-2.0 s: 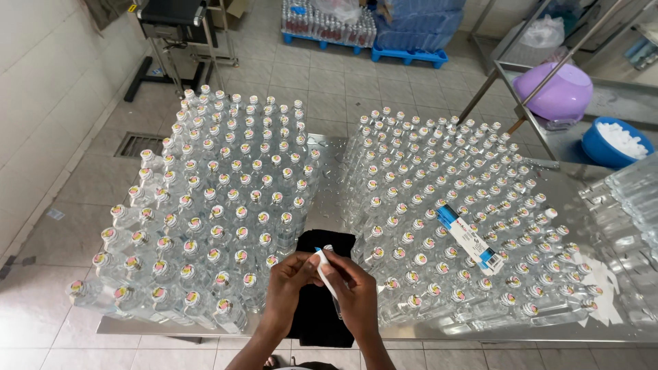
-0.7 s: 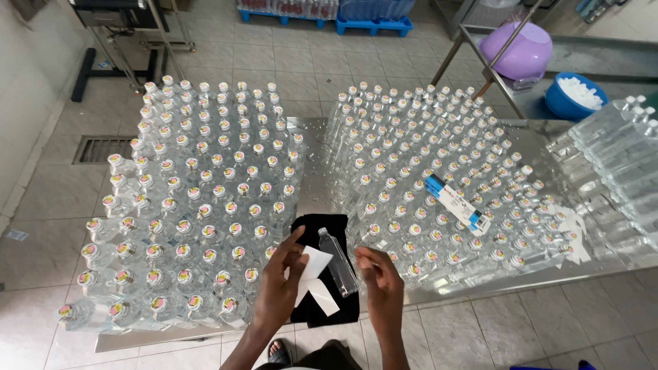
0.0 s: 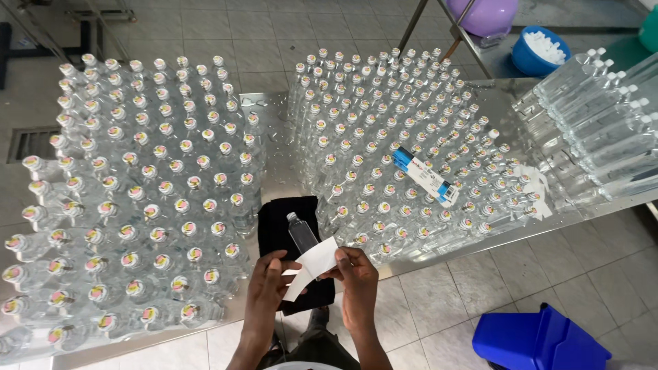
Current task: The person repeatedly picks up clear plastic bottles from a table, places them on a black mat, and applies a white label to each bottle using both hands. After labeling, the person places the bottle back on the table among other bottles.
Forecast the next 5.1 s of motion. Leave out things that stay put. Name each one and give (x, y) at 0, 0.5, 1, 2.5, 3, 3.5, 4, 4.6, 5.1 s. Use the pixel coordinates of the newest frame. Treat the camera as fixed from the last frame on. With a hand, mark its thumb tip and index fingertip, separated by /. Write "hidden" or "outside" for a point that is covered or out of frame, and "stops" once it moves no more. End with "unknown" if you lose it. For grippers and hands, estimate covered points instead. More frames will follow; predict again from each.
clear plastic bottle: (303, 236) (303, 236) (303, 236) (301, 253) (301, 248) stops
white and blue label: (316, 260) (336, 253) (344, 237) (345, 281) (317, 270) (296, 261) (302, 272) stops
white backing paper strip: hidden hidden hidden (281, 303) (293, 289) (297, 328) (308, 334) stops
left hand: (275, 261)/(286, 252) (344, 257)/(350, 242) (336, 227)/(354, 224) (307, 266)/(297, 243) (319, 293)/(307, 275) (279, 266)/(281, 272) (287, 282)/(284, 282) stops
right hand: (339, 253)/(334, 254) (334, 258)/(335, 256) (353, 237)/(346, 234) (366, 275)/(362, 278) (326, 267)/(325, 268) (312, 284)/(303, 291) (319, 268)/(321, 274) stops

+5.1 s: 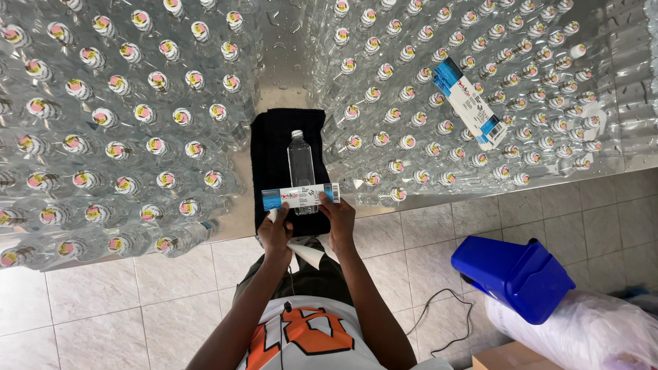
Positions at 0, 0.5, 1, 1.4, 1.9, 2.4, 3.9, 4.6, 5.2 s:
clear plastic bottle: (301, 172) (301, 172) (301, 172) (301, 172) (302, 168) (300, 167) (308, 150) (347, 205) (327, 112)
white and blue label: (300, 196) (301, 196) (300, 197) (301, 197) (301, 198) (301, 196) (308, 193) (308, 202) (297, 132)
white backing paper strip: (305, 254) (308, 252) (310, 254) (298, 264) (294, 260) (297, 259) (292, 250) (288, 256) (284, 262)
left hand: (287, 205)/(284, 208) (287, 203)/(286, 211) (287, 204)/(287, 209) (278, 215)/(252, 203) (296, 213)/(310, 192) (289, 221)/(299, 188) (324, 163)/(294, 137) (311, 217)/(295, 185) (301, 199)/(276, 166)
right hand: (320, 193)/(321, 195) (320, 194)/(321, 194) (316, 194)/(318, 205) (303, 189)/(333, 194) (309, 199)/(321, 204) (305, 196)/(335, 189) (286, 189)/(306, 153) (316, 239)/(309, 179) (323, 138)/(332, 80)

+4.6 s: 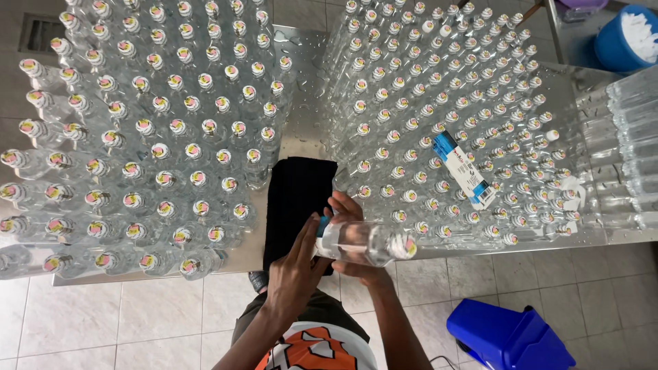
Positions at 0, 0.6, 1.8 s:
clear plastic bottle: (362, 243) (350, 164) hidden
white and blue label: (328, 236) (325, 176) hidden
white backing paper strip: (298, 290) (294, 296) (352, 189)
left hand: (325, 253)/(315, 222) (316, 237)/(296, 206) (351, 161)/(359, 164)
right hand: (338, 266)/(334, 215) (347, 184)/(356, 139) (361, 220)/(340, 180)

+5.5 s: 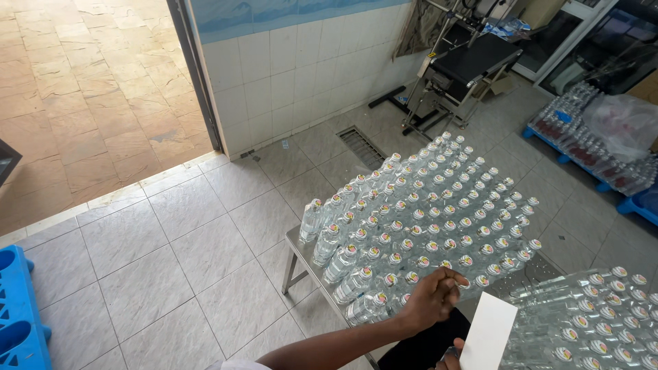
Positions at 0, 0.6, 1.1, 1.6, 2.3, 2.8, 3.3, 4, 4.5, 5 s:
white and blue label: (488, 333) (480, 338) outside outside outside outside outside outside outside outside
left hand: (452, 277)/(465, 286) (428, 268)/(416, 302) (461, 350)/(467, 346) outside outside outside outside outside outside outside
right hand: (489, 352)/(457, 336) (466, 353)/(435, 335) outside outside outside outside outside outside outside outside

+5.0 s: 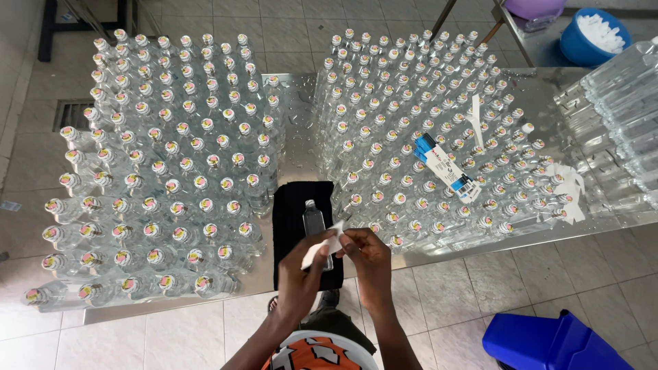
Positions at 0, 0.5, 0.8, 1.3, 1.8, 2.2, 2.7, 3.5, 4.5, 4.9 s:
white and blue label: (323, 247) (373, 232) (399, 229) (528, 229) (494, 192) (340, 194) (314, 224) (281, 256) (310, 258) (307, 252)
white backing paper strip: hidden hidden hidden (436, 138) (452, 122) stops
left hand: (325, 248)/(333, 234) (368, 233)/(371, 228) (396, 218)/(400, 229) (420, 106)/(421, 111) (411, 141)/(418, 151) (312, 207)/(329, 209) (280, 237)/(306, 232) (277, 263)/(279, 263) (302, 255)/(303, 262) (301, 249)/(296, 264)
right hand: (341, 239)/(342, 234) (371, 237)/(369, 235) (403, 232)/(400, 230) (559, 269)/(557, 269) (517, 205)/(515, 196) (357, 238)/(341, 231) (321, 243)/(308, 234) (303, 260)/(329, 241) (333, 258)/(331, 260) (328, 252)/(326, 253)

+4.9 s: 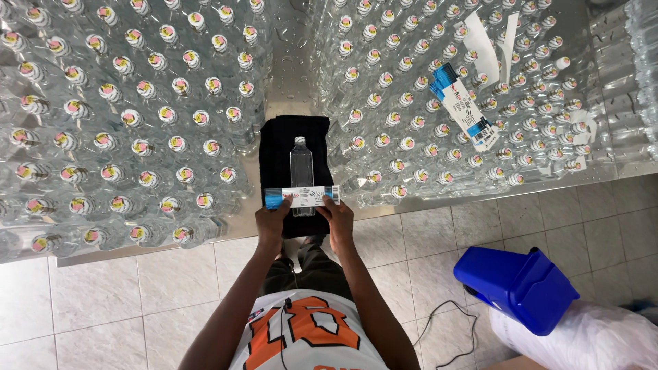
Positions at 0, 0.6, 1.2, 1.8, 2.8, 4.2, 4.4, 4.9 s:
clear plastic bottle: (302, 176) (302, 176) (302, 176) (302, 176) (302, 176) (299, 173) (303, 165) (319, 193)
white and blue label: (302, 196) (302, 198) (302, 200) (289, 201) (287, 201) (284, 195) (284, 192) (308, 206)
left hand: (296, 195)/(290, 210) (295, 196)/(290, 207) (294, 198)/(292, 209) (286, 202)/(286, 210) (285, 200)/(283, 207) (311, 220)/(296, 195) (314, 220)/(291, 195) (317, 216)/(294, 186)
right hand: (325, 196)/(321, 197) (324, 197)/(321, 201) (322, 198)/(320, 202) (317, 202)/(330, 192) (319, 213)/(315, 204) (294, 196)/(298, 187) (291, 201)/(296, 184) (303, 222)/(309, 196)

